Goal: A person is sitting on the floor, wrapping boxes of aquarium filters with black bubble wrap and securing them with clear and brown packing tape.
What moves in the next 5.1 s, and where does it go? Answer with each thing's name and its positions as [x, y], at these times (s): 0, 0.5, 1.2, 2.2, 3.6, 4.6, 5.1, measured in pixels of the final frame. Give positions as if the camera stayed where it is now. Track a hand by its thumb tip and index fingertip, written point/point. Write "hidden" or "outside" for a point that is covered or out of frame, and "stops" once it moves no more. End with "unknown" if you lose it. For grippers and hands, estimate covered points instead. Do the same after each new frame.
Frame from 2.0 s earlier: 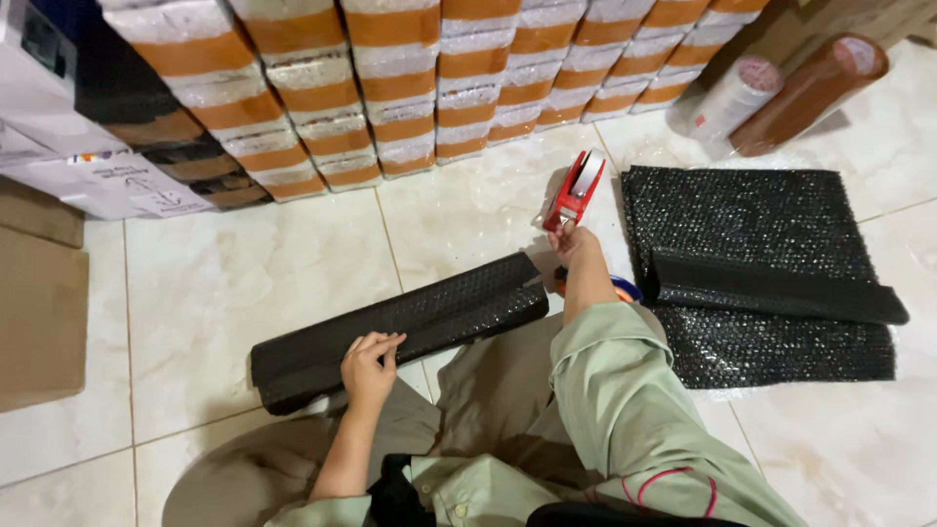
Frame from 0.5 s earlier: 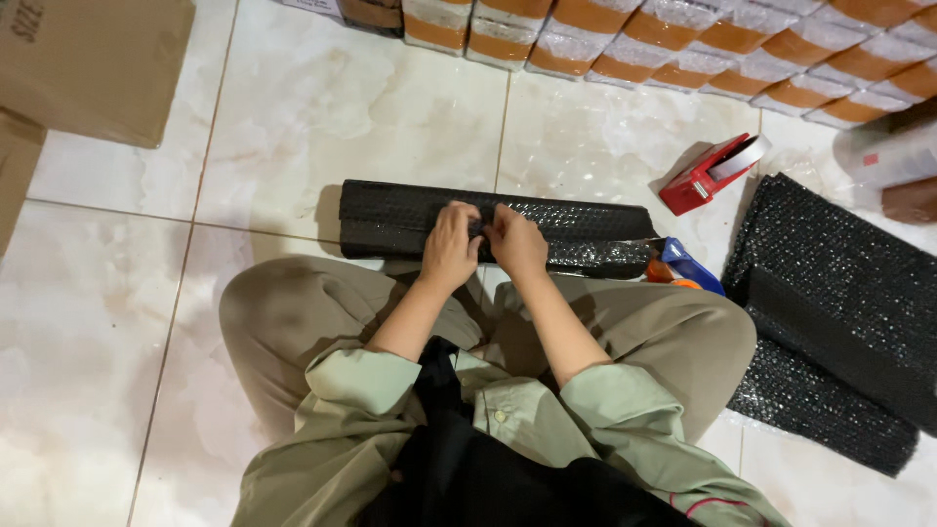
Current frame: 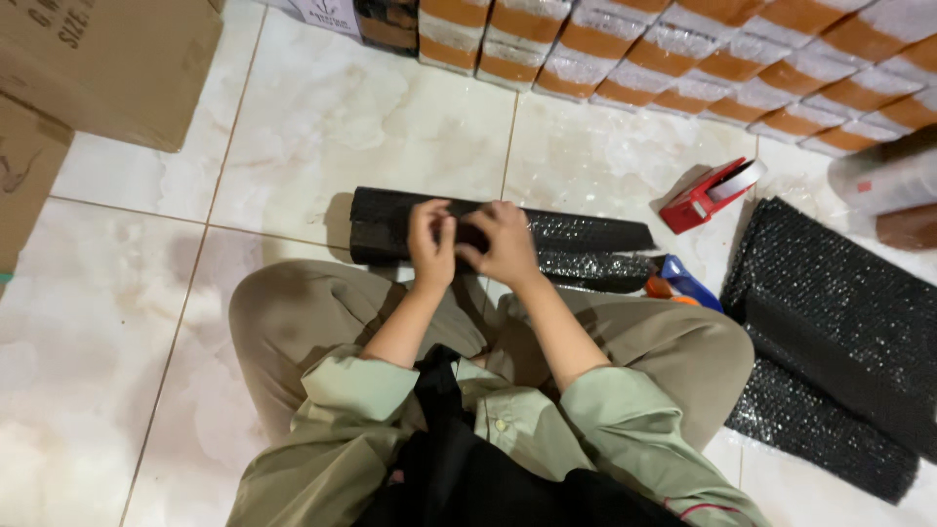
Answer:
box wrapped in black bubble wrap: [501, 240] [490, 225] [556, 221] [542, 227] [573, 242] [610, 255] [586, 243]
left hand: [450, 222]/[449, 208] [379, 267]/[345, 267] [547, 302]/[541, 252] [541, 239]/[540, 190] [555, 276]/[570, 261] [590, 304]/[610, 302] [598, 288]/[612, 294]
right hand: [456, 258]/[461, 229] [455, 275]/[484, 176] [585, 293]/[603, 234] [593, 230]/[585, 188] [752, 156]/[767, 137] [646, 215]/[648, 208] [628, 268]/[622, 282]

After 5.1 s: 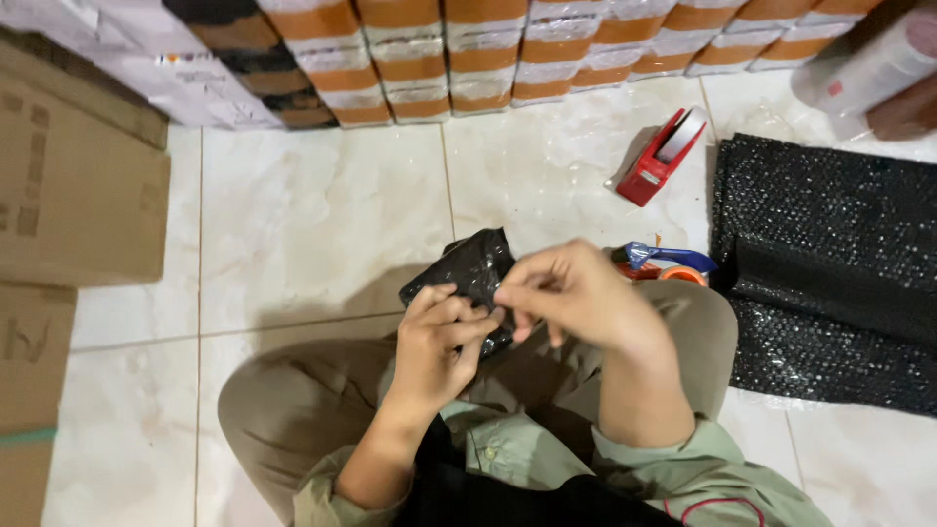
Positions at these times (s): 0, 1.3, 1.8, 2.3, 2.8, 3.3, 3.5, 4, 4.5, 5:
box wrapped in black bubble wrap: [466, 285] [453, 329] [453, 346] [419, 242] [458, 266] [468, 294] [486, 305] [484, 323] [443, 282] [449, 257]
left hand: [493, 325]/[502, 329] [433, 378]/[400, 304] [382, 332]/[423, 307] [460, 376]/[381, 292] [469, 333]/[458, 300] [495, 381]/[474, 336] [499, 382]/[493, 349] [502, 393]/[506, 354] [472, 366]/[469, 322] [452, 348]/[433, 309]
right hand: [497, 305]/[498, 318] [501, 399]/[478, 258] [541, 337]/[475, 297] [490, 301]/[495, 235] [490, 281]/[512, 262] [523, 300]/[558, 201] [580, 256]/[552, 201] [498, 238]/[479, 243] [509, 318]/[455, 326] [518, 309]/[536, 259]

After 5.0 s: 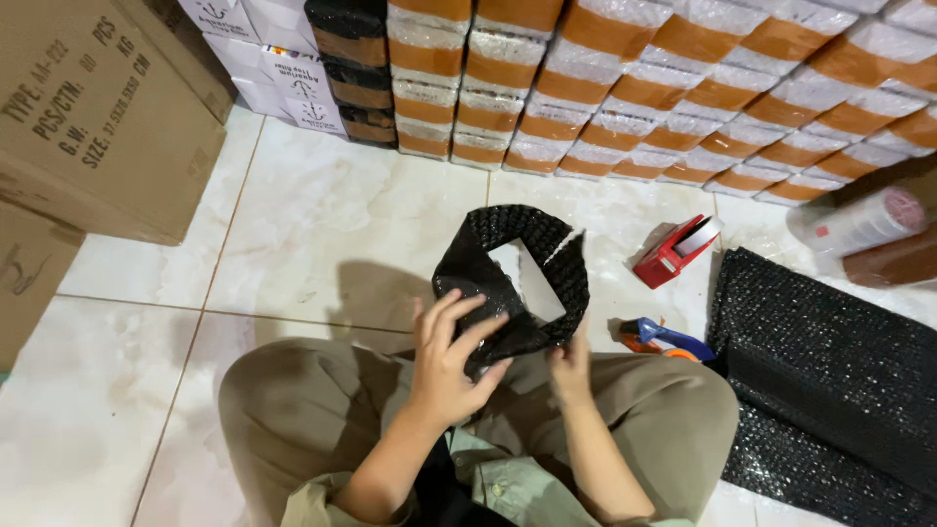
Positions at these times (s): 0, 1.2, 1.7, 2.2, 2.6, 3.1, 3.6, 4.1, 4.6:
box wrapped in black bubble wrap: [512, 287] [493, 291] [496, 295] [498, 295] [499, 298] [520, 314] [529, 327] [524, 329] [518, 327]
left hand: [508, 369]/[505, 327] [496, 326]/[475, 287] [494, 297]/[492, 249] [485, 298]/[510, 296] [500, 324]/[503, 266] [523, 340]/[537, 311] [531, 351]/[561, 345] [524, 357]/[556, 348] [526, 354]/[539, 359]
right hand: [555, 351]/[579, 309] [492, 271]/[537, 240] [521, 279]/[510, 262] [525, 280]/[523, 259] [526, 287]/[506, 276] [639, 221]/[642, 213] [685, 260]/[684, 266] [657, 282]/[660, 282] [580, 280]/[576, 283]

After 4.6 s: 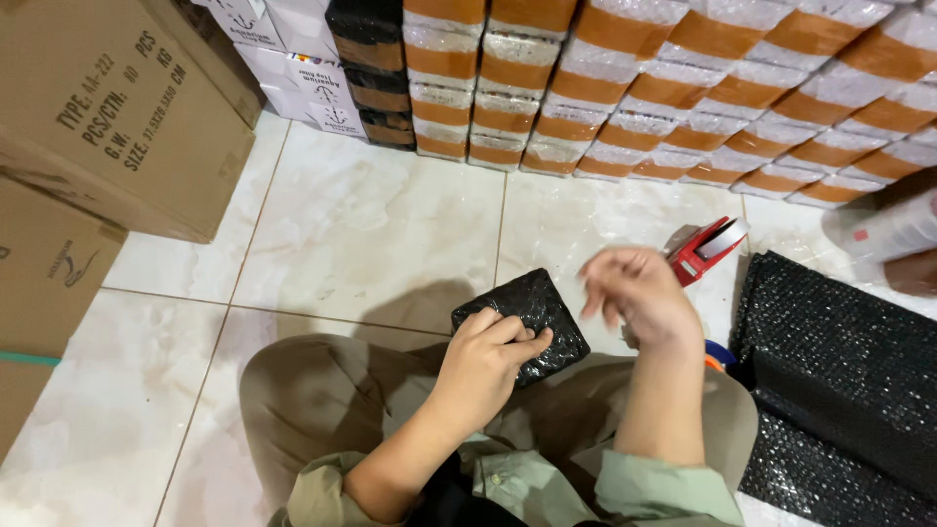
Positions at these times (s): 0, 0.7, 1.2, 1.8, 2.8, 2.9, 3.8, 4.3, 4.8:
box wrapped in black bubble wrap: [524, 325] [519, 326] [507, 308] [533, 305] [535, 322] [543, 322] [454, 275] [438, 267] [442, 294]
blue and orange tape gun with brown tape: [716, 356] [716, 356] [716, 356] [680, 345] [682, 317] [667, 341] [481, 290] [496, 299] [506, 345]
left hand: [532, 352]/[545, 357] [552, 355]/[548, 363] [511, 322]/[510, 301] [543, 312]/[544, 279] [547, 333]/[551, 303] [557, 333]/[565, 309] [464, 299]/[460, 228] [424, 270]/[417, 206] [384, 264]/[385, 235]
right hand: [590, 280]/[585, 283] [548, 345]/[595, 359] [648, 342]/[667, 312] [698, 375]/[688, 339] [713, 321]/[751, 296] [729, 355]/[763, 281] [543, 357]/[536, 287] [511, 355]/[500, 298] [518, 381]/[498, 331]

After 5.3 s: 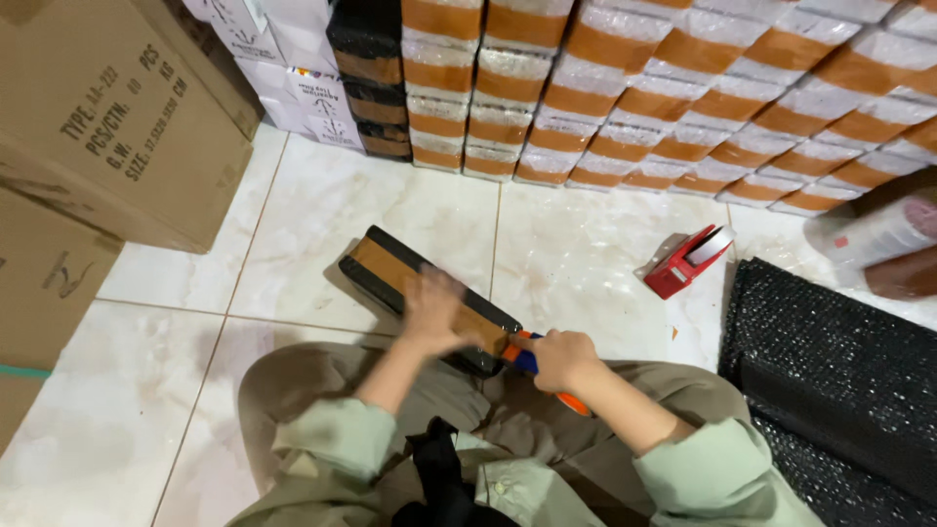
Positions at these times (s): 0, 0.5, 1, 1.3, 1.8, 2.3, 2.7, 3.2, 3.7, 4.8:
box wrapped in black bubble wrap: [427, 300] [479, 331] [394, 261] [351, 247] [340, 252] [350, 265] [421, 321] [419, 322] [377, 281] [337, 273]
blue and orange tape gun with brown tape: [539, 363] [580, 362] [460, 288] [387, 254] [451, 339] [458, 336] [572, 371] [509, 348] [444, 323] [588, 319]
left hand: [489, 351]/[465, 286] [513, 377]/[543, 320] [358, 257]/[375, 198] [352, 251]/[368, 225] [319, 251]/[297, 199] [417, 337]/[444, 301] [503, 391]/[527, 328] [429, 352]/[456, 306] [345, 291]/[374, 247] [388, 230]/[361, 208]
right hand: [546, 385]/[520, 353] [576, 401]/[549, 327] [464, 337]/[451, 281] [396, 302]/[390, 249] [460, 372]/[443, 329] [468, 369]/[450, 317] [566, 414]/[540, 342] [508, 400]/[491, 322] [461, 371]/[440, 320] [588, 330]/[594, 297]

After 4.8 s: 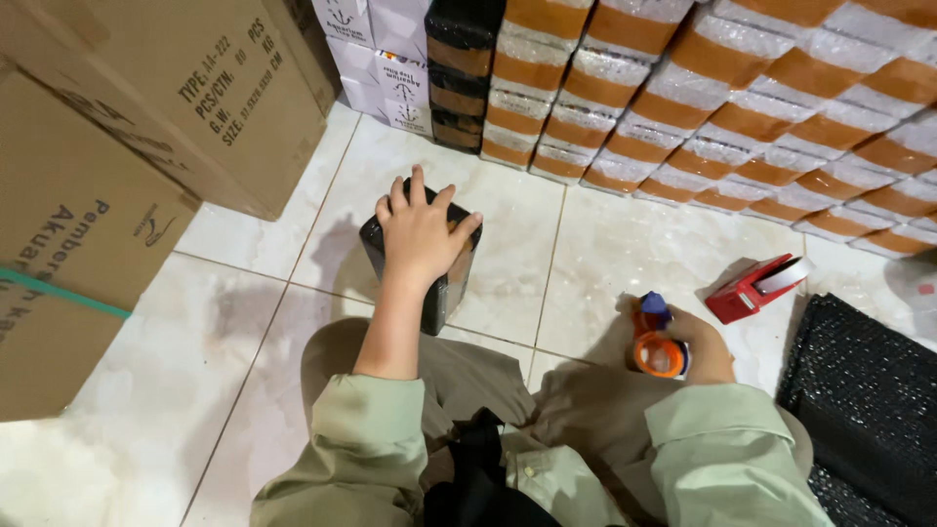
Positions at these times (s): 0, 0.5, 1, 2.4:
box wrapped in black bubble wrap: [425, 261] [431, 258] [495, 347] outside
left hand: [480, 225]/[453, 200] [478, 213]/[463, 202] [525, 305]/[513, 309] [386, 223]/[413, 219]
right hand: [652, 347]/[658, 314] [432, 325]/[462, 271] [584, 331]/[523, 341] [424, 60]/[471, 18]

